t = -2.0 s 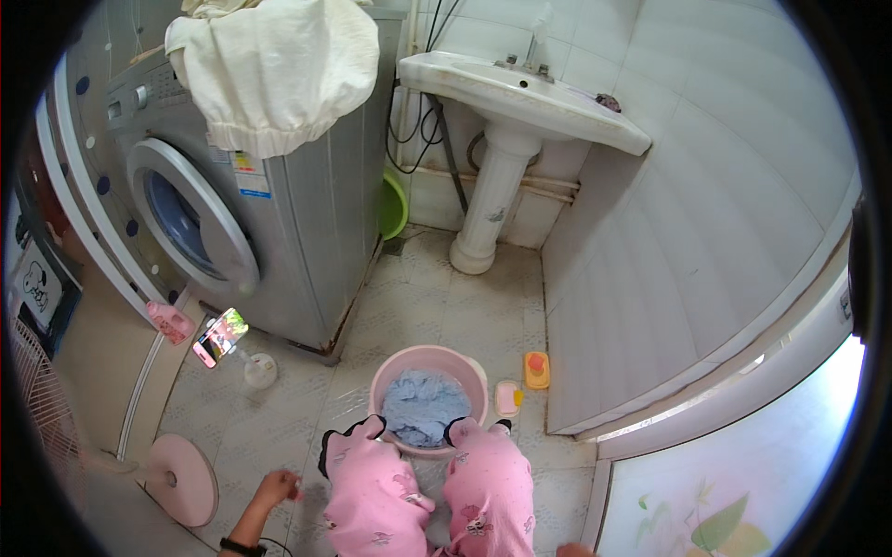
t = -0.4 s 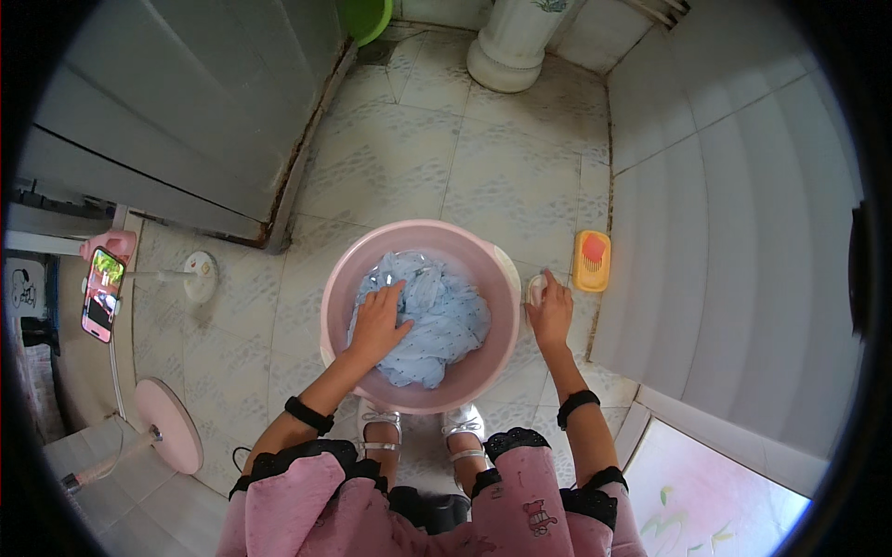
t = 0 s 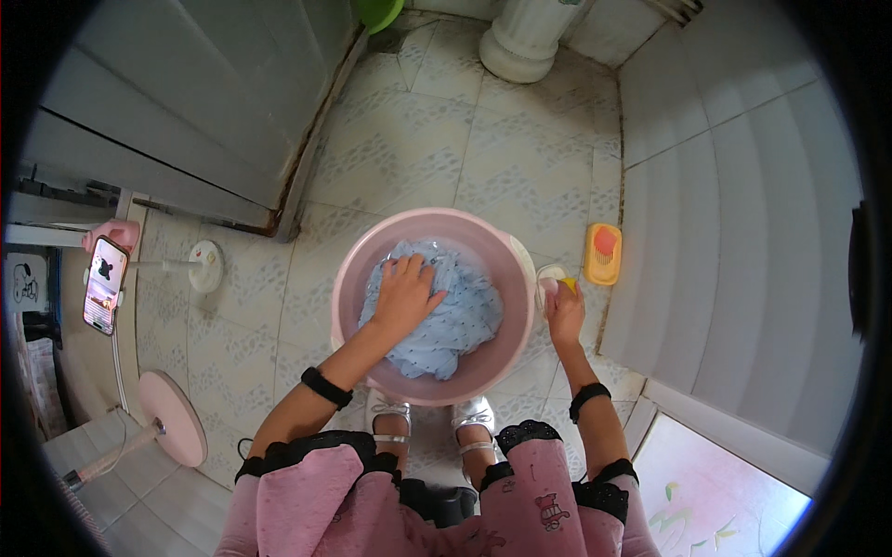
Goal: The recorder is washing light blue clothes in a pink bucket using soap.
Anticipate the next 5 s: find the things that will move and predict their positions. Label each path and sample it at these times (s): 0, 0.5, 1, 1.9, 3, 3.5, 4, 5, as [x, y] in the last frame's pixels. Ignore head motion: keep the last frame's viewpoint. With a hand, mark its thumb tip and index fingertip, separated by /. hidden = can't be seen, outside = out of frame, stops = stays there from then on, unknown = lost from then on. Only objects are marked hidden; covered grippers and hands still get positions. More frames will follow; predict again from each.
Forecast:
pink soap bar: [552, 288] [501, 280] [459, 271] [496, 268] [456, 291] [496, 269] [441, 305] [451, 308]
left hand: [438, 293]/[429, 260] [434, 260]/[449, 262] [434, 279]/[447, 281] [390, 271]/[402, 273] [431, 286]/[451, 292] [398, 277]/[390, 262] [431, 293]/[431, 282] [413, 298]/[431, 304]
right hand: [551, 291]/[555, 281] [484, 282]/[501, 252] [446, 274]/[465, 252] [479, 275]/[482, 278] [443, 304]/[461, 275] [479, 274]/[482, 263] [462, 316]/[457, 269] [459, 329]/[450, 285]

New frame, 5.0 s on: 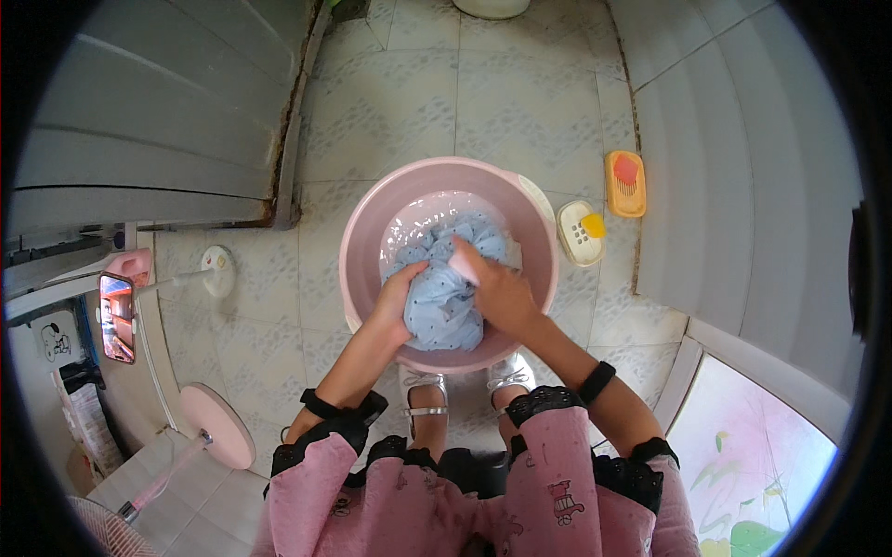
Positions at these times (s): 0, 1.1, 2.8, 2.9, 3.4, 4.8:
light blue dotted garment: [443, 290] [436, 283] [428, 267] [428, 267] [446, 265] [447, 293]
pink soap bar: [464, 265] [456, 232] [576, 232] stops
left hand: [423, 260]/[444, 263] [403, 259]/[418, 240] [474, 331]/[481, 322] [481, 336]/[490, 329] [426, 332]/[435, 324] [483, 278]/[471, 243]
right hand: [479, 285]/[460, 240] [469, 258]/[455, 208] [457, 253]/[465, 230] [451, 249]/[461, 234] [484, 212]/[469, 233] [408, 271]/[412, 226]

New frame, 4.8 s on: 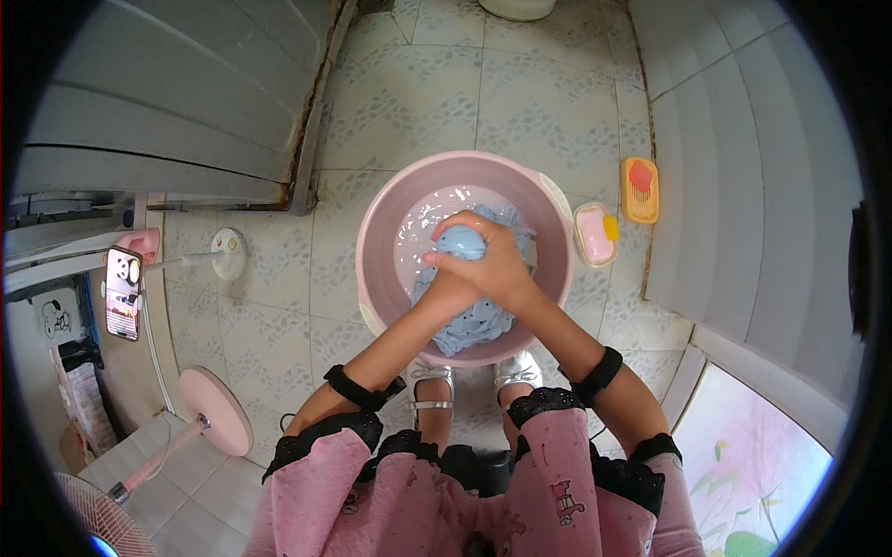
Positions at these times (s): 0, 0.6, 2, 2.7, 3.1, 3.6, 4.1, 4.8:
light blue dotted garment: [467, 285] [463, 292] [471, 256] [466, 266] [454, 265] [460, 273] [466, 286] [457, 303]
left hand: [501, 274]/[491, 239] [488, 263]/[476, 240] [459, 302]/[470, 270] [478, 289]/[467, 229] [466, 266]/[463, 253] [490, 281]/[485, 262] [486, 276]/[483, 259] [471, 290]/[478, 281]
right hand: [432, 260]/[438, 216] [440, 226]/[448, 228] [496, 226]/[489, 210] [479, 224]/[462, 216] [458, 268]/[472, 199] [501, 206]/[494, 233] [477, 207]/[461, 213] [447, 229]/[439, 254]

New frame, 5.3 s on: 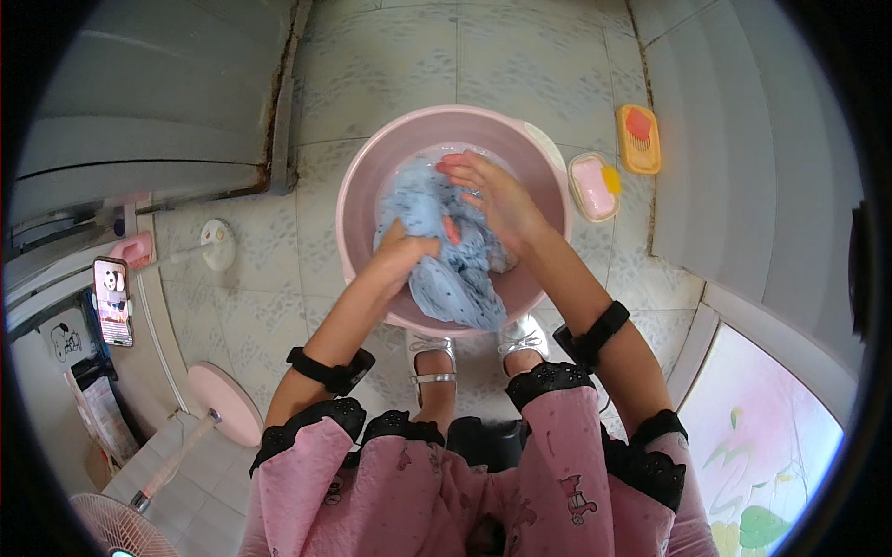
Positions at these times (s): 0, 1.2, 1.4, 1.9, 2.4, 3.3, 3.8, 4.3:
light blue dotted garment: [442, 244] [423, 205] [434, 215] [420, 214] [416, 226] [425, 200] [467, 203] [413, 238]
left hand: [437, 251]/[446, 235] [428, 203]/[418, 189] [429, 206]/[436, 202] [400, 238]/[411, 205] [333, 210]/[334, 201] [325, 220]/[302, 210] [372, 222]/[378, 193] [280, 233]/[327, 197]
right hand: [473, 152]/[447, 172] [458, 231]/[461, 185] [498, 197]/[487, 175] [456, 269]/[448, 216] [541, 183]/[532, 185] [531, 155]/[520, 159] [583, 131]/[576, 129] [469, 222]/[473, 201]

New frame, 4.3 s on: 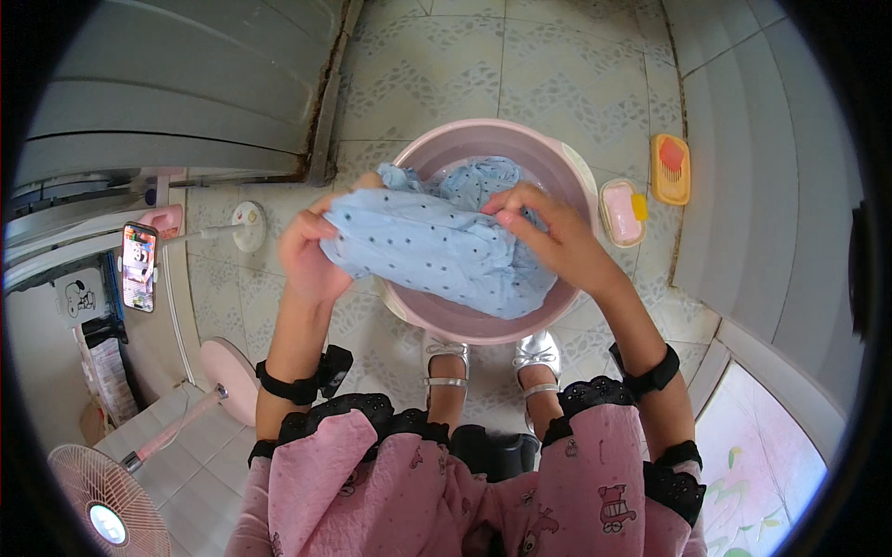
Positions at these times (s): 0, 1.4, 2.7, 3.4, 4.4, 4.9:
light blue dotted garment: [446, 244] [489, 238] [490, 285] [473, 231] [427, 323] [427, 323]
left hand: [320, 223]/[369, 195] [466, 210]/[482, 212] [432, 195]/[456, 180] [429, 217]/[442, 206] [747, 492]/[750, 493] unknown
right hand: [501, 235]/[507, 215] [464, 197]/[480, 209] [549, 192]/[562, 164] [485, 290]/[495, 278] outside unknown

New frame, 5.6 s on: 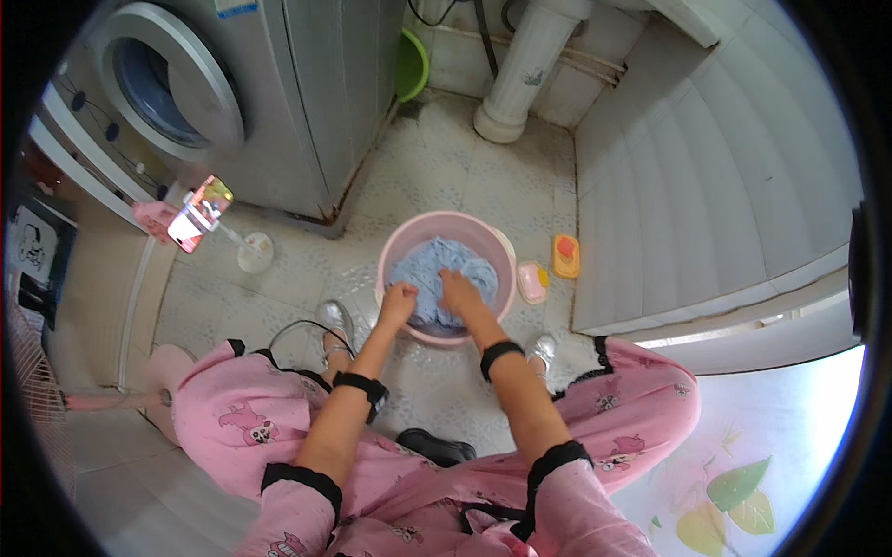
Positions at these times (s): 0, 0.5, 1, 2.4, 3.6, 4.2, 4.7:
light blue dotted garment: [438, 281] [454, 296] [475, 324] [469, 327] [467, 335] stops
pink plastic basin: [446, 278] [457, 296] [476, 321] stops
left hand: [412, 290]/[415, 289] [443, 344]/[443, 344] [463, 294]/[472, 303] [484, 287]/[484, 292] [482, 301]/[482, 301] [476, 297]/[476, 297] [473, 294]/[474, 294]
right hand: [441, 294]/[444, 275] [480, 330]/[480, 323] [510, 301]/[506, 292] [504, 308]/[503, 306] [492, 318]/[491, 310] [491, 317]/[493, 311] [485, 322]/[490, 312]

